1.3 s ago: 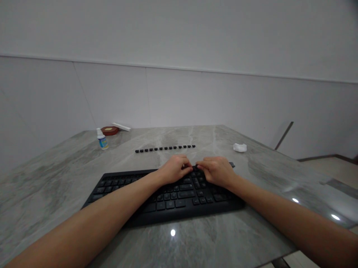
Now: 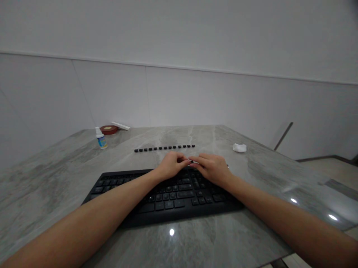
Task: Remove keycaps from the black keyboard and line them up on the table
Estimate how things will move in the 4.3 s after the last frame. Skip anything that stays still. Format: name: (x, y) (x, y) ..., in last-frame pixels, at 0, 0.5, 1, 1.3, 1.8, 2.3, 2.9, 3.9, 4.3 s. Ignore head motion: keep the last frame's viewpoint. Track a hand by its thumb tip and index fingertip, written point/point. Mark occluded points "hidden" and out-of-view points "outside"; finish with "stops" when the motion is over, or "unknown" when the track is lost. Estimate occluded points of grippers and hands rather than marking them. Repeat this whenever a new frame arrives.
black keycap: (191, 161) (193, 161) (193, 161) (191, 160) (191, 161) (191, 163) (195, 157) (200, 146) (199, 146)
small metal prying tool: (227, 166) (228, 168) (228, 168) (229, 167) (230, 166) hidden hidden (226, 151) (226, 151)
left hand: (190, 162)/(189, 166) (191, 162)/(189, 166) (191, 162)/(189, 166) (189, 161)/(187, 165) (190, 162)/(187, 167) (190, 163)/(187, 167) (183, 168)/(193, 172) stops
right hand: (193, 164)/(190, 159) (191, 167)/(192, 162) (193, 166)/(192, 163) (195, 164)/(190, 161) (198, 162)/(197, 160) (194, 167)/(189, 161) (198, 159)/(194, 156) (200, 147)/(199, 146) (201, 147)/(199, 146)

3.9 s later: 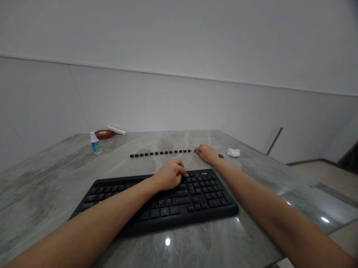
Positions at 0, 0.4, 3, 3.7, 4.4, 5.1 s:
small metal prying tool: (221, 156) (221, 156) hidden hidden hidden (214, 155)
left hand: (178, 173)/(188, 178) (178, 174)/(188, 178) (176, 174)/(189, 177) (175, 172)/(186, 172) (186, 174)/(187, 175) (186, 175)/(187, 176)

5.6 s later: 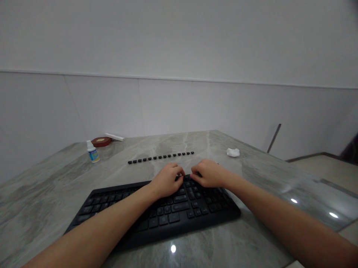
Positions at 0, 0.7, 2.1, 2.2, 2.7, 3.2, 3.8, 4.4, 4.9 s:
left hand: (181, 178)/(185, 178) (181, 179)/(187, 179) (180, 180)/(191, 180) stops
right hand: (192, 176)/(197, 179) (194, 175)/(189, 175) (197, 180)/(193, 181) stops

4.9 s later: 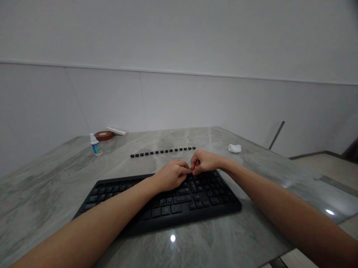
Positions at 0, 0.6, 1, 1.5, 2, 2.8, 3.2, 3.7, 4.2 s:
left hand: (186, 174)/(194, 176) (192, 173)/(192, 174) (192, 174)/(192, 174) (189, 174)/(190, 175) (188, 171)/(192, 173) (188, 171)/(192, 172) (186, 170)/(188, 168) (188, 164)/(190, 166) (189, 168)/(192, 163)
right hand: (195, 174)/(194, 174) (195, 172)/(191, 172) (194, 172)/(191, 173) (195, 173)/(190, 172) (196, 173)/(191, 172) (195, 174)/(189, 169) (192, 172)/(189, 170) (190, 165)/(191, 166) (189, 163)/(190, 165)

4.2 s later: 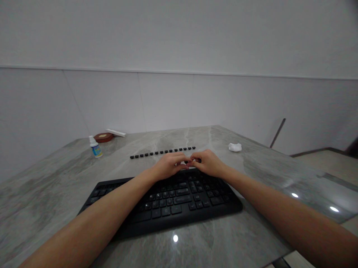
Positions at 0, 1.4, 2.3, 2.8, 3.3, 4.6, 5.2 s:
black keycap: (188, 160) (186, 156) (202, 151) (200, 149) (199, 148) stops
left hand: (188, 168)/(192, 163) (186, 155)/(187, 152) (181, 170)/(191, 177) (180, 171)/(191, 177) (182, 170)/(191, 177) stops
right hand: (189, 163)/(190, 165) (188, 159)/(185, 155) (203, 152)/(201, 150) (203, 150)/(201, 149) (202, 149)/(200, 146) stops

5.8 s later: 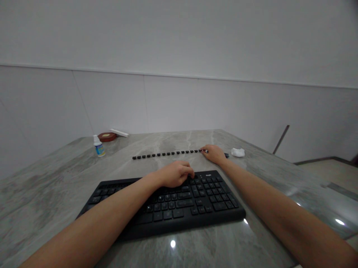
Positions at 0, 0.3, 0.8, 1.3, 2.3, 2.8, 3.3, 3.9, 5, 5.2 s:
small metal prying tool: (227, 155) (227, 155) (227, 155) (225, 152) (211, 166) (201, 177) (162, 176) hidden hidden hidden
left hand: (186, 175)/(193, 180) (186, 174)/(193, 180) (186, 175)/(193, 180) (163, 160)/(169, 161) (118, 183)/(116, 189) (124, 183)/(112, 197) (127, 193)/(126, 198) (98, 217)/(103, 201) (128, 207)/(131, 183) (130, 196)/(132, 182)
right hand: (203, 151)/(200, 151) (202, 151)/(200, 150) (203, 151)/(200, 148) (200, 144)/(198, 143) (172, 183)/(178, 183) (160, 199)/(166, 187) (125, 186)/(129, 187) (134, 195)/(139, 191) (148, 193)/(132, 185) (149, 194)/(134, 187)

